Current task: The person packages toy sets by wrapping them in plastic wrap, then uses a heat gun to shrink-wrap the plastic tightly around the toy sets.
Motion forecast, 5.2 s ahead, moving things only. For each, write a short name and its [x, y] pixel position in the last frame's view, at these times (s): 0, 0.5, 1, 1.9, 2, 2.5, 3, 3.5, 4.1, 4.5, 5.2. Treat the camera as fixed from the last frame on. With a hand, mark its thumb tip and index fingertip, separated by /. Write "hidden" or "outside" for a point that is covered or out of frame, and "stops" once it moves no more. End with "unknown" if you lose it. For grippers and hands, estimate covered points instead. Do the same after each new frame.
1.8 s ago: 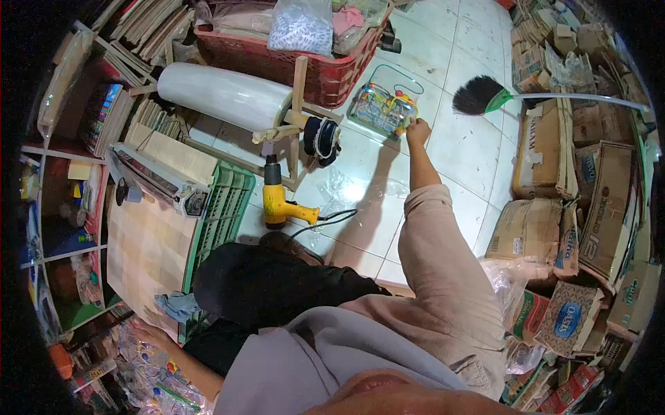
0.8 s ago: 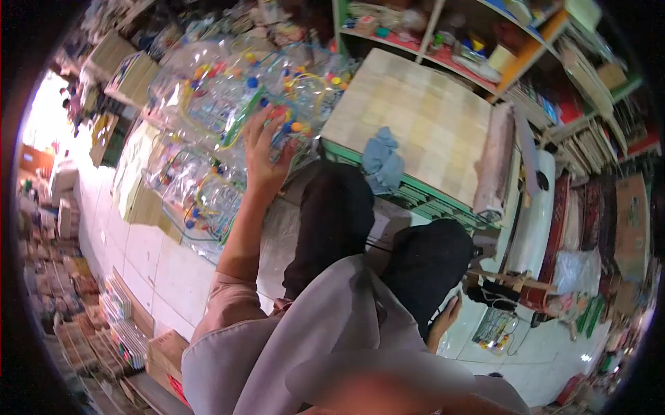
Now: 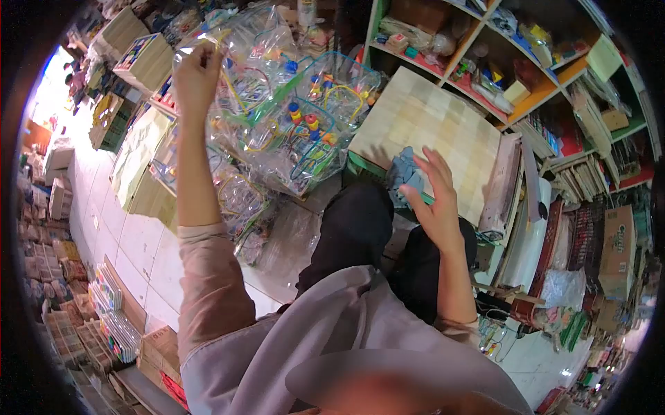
bead maze toy with green base in clear plastic: [244, 78] [358, 109] [423, 150] [428, 135] [435, 132] [432, 129] [433, 131] [457, 92] [387, 161] [397, 159] [408, 158]
left hand: [222, 51]/[213, 53] [425, 28]/[420, 28] [466, 101]/[464, 104] [471, 88]/[473, 70] [489, 110]/[493, 88] [459, 60]/[457, 52] [450, 51]/[449, 44] [469, 157]/[485, 175] unknown
right hand: [405, 190]/[418, 160] [456, 134]/[464, 85] [494, 184]/[502, 171] [540, 132]/[541, 121] [537, 126]/[538, 117] [545, 146]/[549, 138] [487, 101]/[491, 66] [543, 104]/[545, 100] [500, 269]/[501, 260] [517, 235]/[510, 233] [525, 163]/[522, 167]

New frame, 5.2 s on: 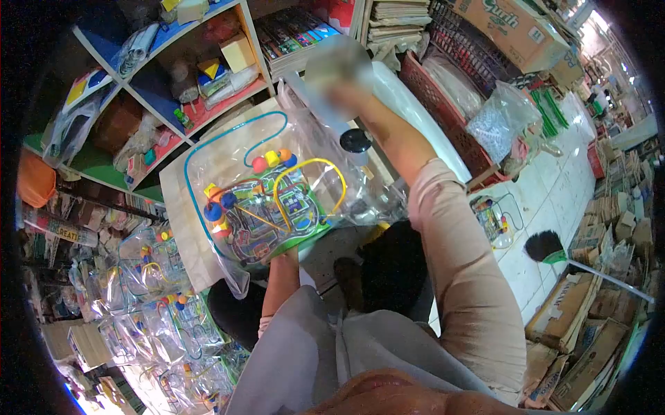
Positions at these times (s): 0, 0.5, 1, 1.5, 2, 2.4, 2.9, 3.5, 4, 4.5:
bead maze toy with green base in clear plastic: [262, 195] [257, 177] [253, 163] [261, 155] hidden hidden hidden hidden hidden [237, 255]
right hand: [317, 91]/[319, 97] [323, 110]/[330, 116] [323, 103]/[328, 109] [327, 89]/[334, 94] [343, 139]/[333, 132] [349, 143]/[340, 132] [344, 143]/[348, 148] [456, 245]/[455, 238] [398, 290]/[409, 251] [279, 252]/[270, 227]

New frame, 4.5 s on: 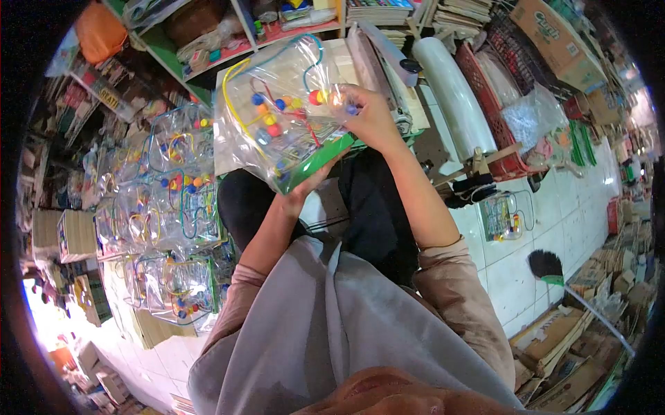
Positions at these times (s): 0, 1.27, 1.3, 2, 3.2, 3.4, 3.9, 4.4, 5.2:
bead maze toy with green base in clear plastic: [286, 116] [333, 94] [333, 91] [351, 55] [268, 92] [255, 94] [276, 72] [316, 87] [335, 63]
left hand: [299, 132]/[323, 123] [292, 121]/[295, 97] [296, 116]/[299, 92] [327, 68]/[331, 46] [250, 120]/[240, 108] [227, 112]/[203, 104] [254, 104]/[260, 84] [246, 129]/[249, 99] [299, 83]/[300, 63]
right hand: [330, 112]/[329, 93] [405, 104]/[403, 106] [408, 100]/[406, 102] [397, 61]/[403, 74] [451, 65]/[453, 61] [466, 89]/[467, 82] [363, 119]/[370, 103] [388, 112]/[386, 111] [417, 58]/[416, 57]

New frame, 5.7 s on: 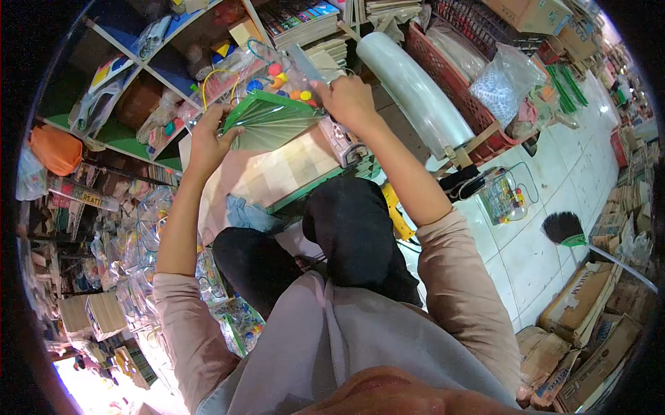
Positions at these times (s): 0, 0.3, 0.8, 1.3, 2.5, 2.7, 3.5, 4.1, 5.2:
bead maze toy with green base in clear plastic: [260, 99] [264, 99] [256, 105] [241, 174] [234, 191] [227, 212] [268, 134] [266, 107] [236, 181]
left hand: [240, 131]/[233, 112] [240, 128]/[233, 110] [230, 137]/[224, 116] [187, 195]/[193, 184] [183, 186]/[177, 177] [156, 196]/[154, 176] [219, 110]/[218, 94] [224, 83]/[223, 70] [199, 158]/[194, 146]
right hand: [316, 85]/[337, 97] [326, 99]/[337, 97] [326, 99]/[341, 86] [326, 87]/[323, 72] [402, 208]/[403, 193] [320, 187]/[330, 156] [351, 89]/[351, 85] [323, 98]/[335, 101] [232, 145]/[251, 108]

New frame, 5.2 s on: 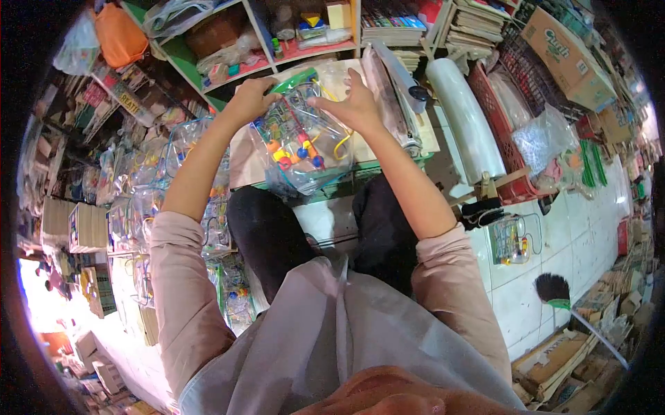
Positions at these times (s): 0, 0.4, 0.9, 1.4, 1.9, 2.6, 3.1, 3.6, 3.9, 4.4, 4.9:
bead maze toy with green base in clear plastic: [299, 133] [301, 129] [305, 126] [319, 130] [331, 108] [337, 84] [343, 84] [294, 106] [289, 118] [288, 113] [289, 105]
clear plastic offcut piece: hidden hidden hidden hidden hidden hidden hidden [430, 85] [442, 152] [447, 249] [455, 255]
left hand: [274, 98]/[273, 86] [256, 139]/[256, 120] [261, 130]/[265, 120] [288, 91]/[294, 74] [312, 67]/[318, 53] [324, 48]/[329, 37] [325, 49]/[331, 39] [254, 107]/[258, 105] [257, 136]/[259, 134] [255, 130]/[257, 126] [252, 135]/[248, 128]
right hand: [321, 95]/[345, 74] [334, 83]/[343, 71] [348, 80]/[345, 84] [396, 130]/[399, 132] [405, 103]/[403, 93] [399, 93]/[414, 98] [403, 102]/[418, 99] [420, 91]/[424, 82] [407, 88]/[406, 83] [457, 245]/[469, 240] [434, 265]/[442, 258]

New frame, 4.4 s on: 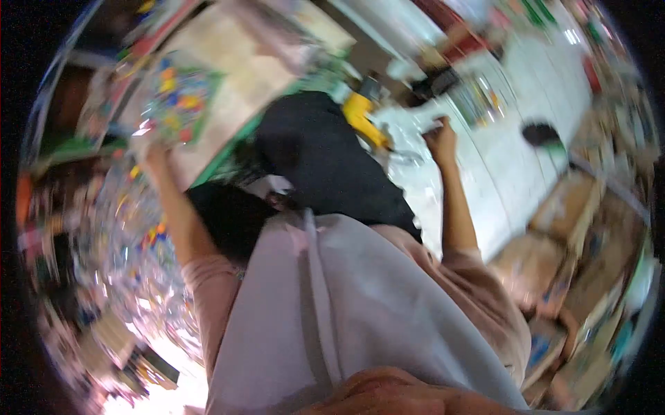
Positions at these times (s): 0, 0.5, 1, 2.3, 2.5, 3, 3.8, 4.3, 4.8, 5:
bead maze toy with green base in clear plastic: [177, 102] [167, 98] [167, 98] [173, 103] [173, 98] [152, 105] [144, 105] [138, 102] stops
yellow heat gun: [361, 112] [361, 112] [361, 112] [553, 137] hidden [399, 45] [273, 84] [258, 118] [263, 104] [255, 127]
clear plastic offcut piece: [414, 140] [426, 139] [435, 141] hidden hidden hidden hidden hidden hidden hidden
left hand: [157, 142]/[157, 136] [152, 153]/[147, 148] [153, 159]/[145, 155] [147, 106]/[147, 100] [136, 101]/[135, 98] [89, 119]/[87, 112] [87, 122]/[85, 114] [92, 117]/[85, 112] stops
right hand: [423, 131]/[433, 121] [409, 159]/[413, 148] [389, 150]/[393, 137] [519, 129]/[528, 122] [621, 129]/[628, 107] [370, 90]/[374, 71] [273, 111]/[271, 113] [267, 143]/[266, 147] [267, 134]/[265, 134] [259, 153]/[260, 149]

